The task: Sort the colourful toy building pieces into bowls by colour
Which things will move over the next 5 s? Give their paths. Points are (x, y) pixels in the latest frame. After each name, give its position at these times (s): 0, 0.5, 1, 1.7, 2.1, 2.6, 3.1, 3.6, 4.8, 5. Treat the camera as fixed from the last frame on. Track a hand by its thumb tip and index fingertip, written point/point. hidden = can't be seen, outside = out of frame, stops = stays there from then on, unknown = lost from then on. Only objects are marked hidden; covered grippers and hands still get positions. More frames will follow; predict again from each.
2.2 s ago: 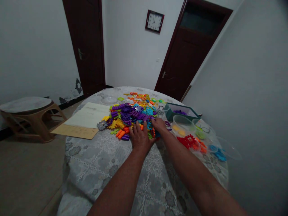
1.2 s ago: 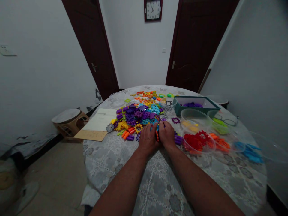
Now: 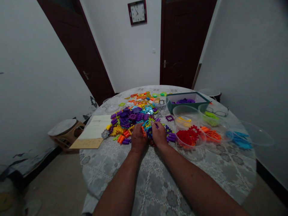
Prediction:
first handful of mixed toy pieces: (148, 129) (140, 129) (140, 131) (143, 131) (148, 136) (149, 139) (150, 138) (152, 141) (150, 140) (149, 138)
orange tube piece: hidden (147, 125) (147, 125) (156, 122) (215, 125) hidden hidden hidden hidden hidden
small blue toy piece: hidden hidden hidden hidden hidden hidden hidden hidden (234, 125) (243, 135)
light blue gear: hidden (138, 126) (137, 127) (142, 129) (148, 132) (151, 137) (150, 137) (153, 140) (151, 136) (151, 136)
left hand: (145, 131)/(145, 124) (139, 125)/(137, 123) (138, 126)/(140, 123) (144, 127)/(143, 123) (149, 130)/(148, 126) (152, 135)/(153, 128) (152, 135)/(153, 127) (153, 139)/(157, 128) (152, 135)/(153, 127) (152, 135)/(154, 126)
right hand: (153, 123)/(151, 124) (153, 124)/(151, 124) (150, 124)/(149, 122) (161, 123)/(159, 119) (219, 126)/(218, 120) (172, 129)/(167, 125) (159, 131)/(154, 132) (159, 135)/(156, 135) (240, 128)/(233, 123) (250, 131)/(244, 126)

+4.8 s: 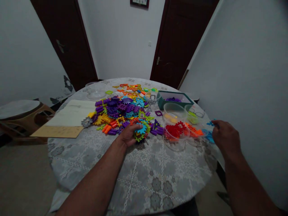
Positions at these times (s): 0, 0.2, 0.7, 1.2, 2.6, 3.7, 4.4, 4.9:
small blue toy piece: (210, 124) (214, 132) hidden hidden hidden hidden hidden hidden
small lime green toy piece: hidden hidden (147, 129) (160, 125) hidden hidden hidden hidden
light blue gear: (141, 128) (142, 128) (142, 129) (140, 128) (145, 134) (149, 133) (183, 131) (222, 127)
lime green square frame piece: hidden hidden hidden hidden (140, 143) (142, 140) (139, 137) hidden
left hand: (143, 127)/(144, 120) (144, 127)/(145, 119) (144, 127)/(145, 120) (143, 127)/(143, 122) (146, 133)/(149, 125) (148, 125)/(146, 125) (146, 127)/(144, 125) unknown
right hand: (215, 126)/(210, 122) (220, 129)/(216, 125) (154, 137)/(148, 130) (167, 127)/(163, 125) (151, 126)/(148, 123) (149, 132)/(150, 132) (184, 131)/(183, 129) (226, 126)/(224, 123)

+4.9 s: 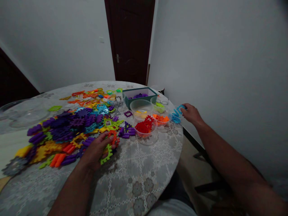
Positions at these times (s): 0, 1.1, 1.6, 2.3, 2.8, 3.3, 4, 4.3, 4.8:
light blue gear: (180, 110) (170, 118) hidden hidden hidden hidden hidden hidden hidden
orange square frame piece: hidden (119, 139) (161, 111) hidden hidden hidden hidden hidden hidden
lime green square frame piece: hidden (109, 157) (107, 151) (107, 155) (158, 100) hidden hidden hidden hidden
small yellow tube piece: hidden hidden hidden (108, 142) (110, 139) (117, 139) (144, 103) (143, 113) (143, 113)
right hand: (182, 108)/(181, 106) (126, 141)/(119, 139) (164, 112)/(162, 107) (113, 157)/(106, 156) (160, 101)/(159, 98) (125, 147)/(115, 139) (141, 106)/(138, 103) (119, 132)/(115, 123) (113, 139)/(118, 130)

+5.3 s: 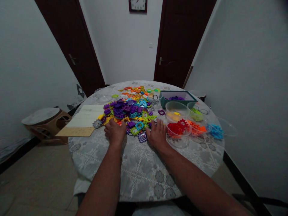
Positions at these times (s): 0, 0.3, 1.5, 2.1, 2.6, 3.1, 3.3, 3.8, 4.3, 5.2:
second handful of mixed toy pieces: (137, 127) (138, 127) (145, 126) (145, 127) (147, 127) (141, 123) (134, 121) (132, 122) (132, 122) (134, 121)
lime green square frame piece: hidden hidden hidden hidden (153, 128) (147, 127) (141, 126) (139, 124) (149, 119) (150, 128)
left hand: (123, 122)/(114, 119) (126, 123)/(119, 121) (145, 125)/(139, 121) (148, 126)/(141, 121) (148, 126)/(142, 121) (143, 124)/(139, 122) (139, 121)/(135, 119) (134, 118)/(132, 117) (136, 120)/(132, 118) (138, 119)/(133, 117)
right hand: (147, 128)/(151, 121) (146, 127)/(149, 122) (151, 124)/(151, 119) (153, 123)/(152, 122) (152, 123)/(152, 123) (142, 118)/(141, 122) (138, 116)/(137, 118) (136, 114)/(136, 114) (140, 111)/(141, 110) (150, 125)/(150, 123)

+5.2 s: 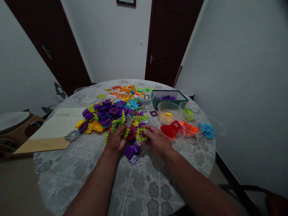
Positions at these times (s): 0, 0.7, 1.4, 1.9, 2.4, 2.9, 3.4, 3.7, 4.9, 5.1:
second handful of mixed toy pieces: (123, 127) (128, 130) (131, 130) (131, 133) (129, 132) (131, 132) (130, 131) (130, 131) (133, 132) (132, 133)
lime green toothed piece: (123, 118) (129, 121) (136, 122) (141, 120) (196, 103) hidden hidden hidden hidden hidden
grey gear: (129, 121) (134, 125) (140, 129) (139, 129) (138, 129) (139, 128) (142, 128) (144, 130) (152, 123) (150, 124)
lime green piece with white window: hidden hidden hidden hidden hidden hidden hidden (136, 135) (143, 126) (141, 128)
left hand: (128, 125)/(122, 122) (133, 127)/(127, 124) (138, 130)/(135, 124) (138, 131)/(135, 124) (135, 129)/(133, 123) (136, 128)/(134, 123) unknown

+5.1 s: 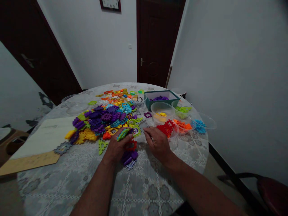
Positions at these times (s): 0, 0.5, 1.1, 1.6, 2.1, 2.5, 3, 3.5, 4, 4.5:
grey gear: (144, 126) (142, 127) (147, 119) (138, 102) hidden hidden hidden hidden hidden hidden
lime green piece with white window: (135, 131) (135, 133) (132, 130) (131, 128) (136, 130) (165, 109) hidden hidden hidden hidden
purple toothed piece: hidden hidden hidden hidden hidden hidden hidden (135, 133) (141, 126) hidden
right hand: (146, 133)/(141, 130) (147, 135)/(142, 133) (153, 120)/(150, 119) (145, 102)/(140, 101) (142, 129)/(139, 128) (172, 109)/(170, 107) (175, 110)/(171, 108) (135, 136)/(129, 134) (145, 122)/(146, 127) (159, 98)/(159, 94)

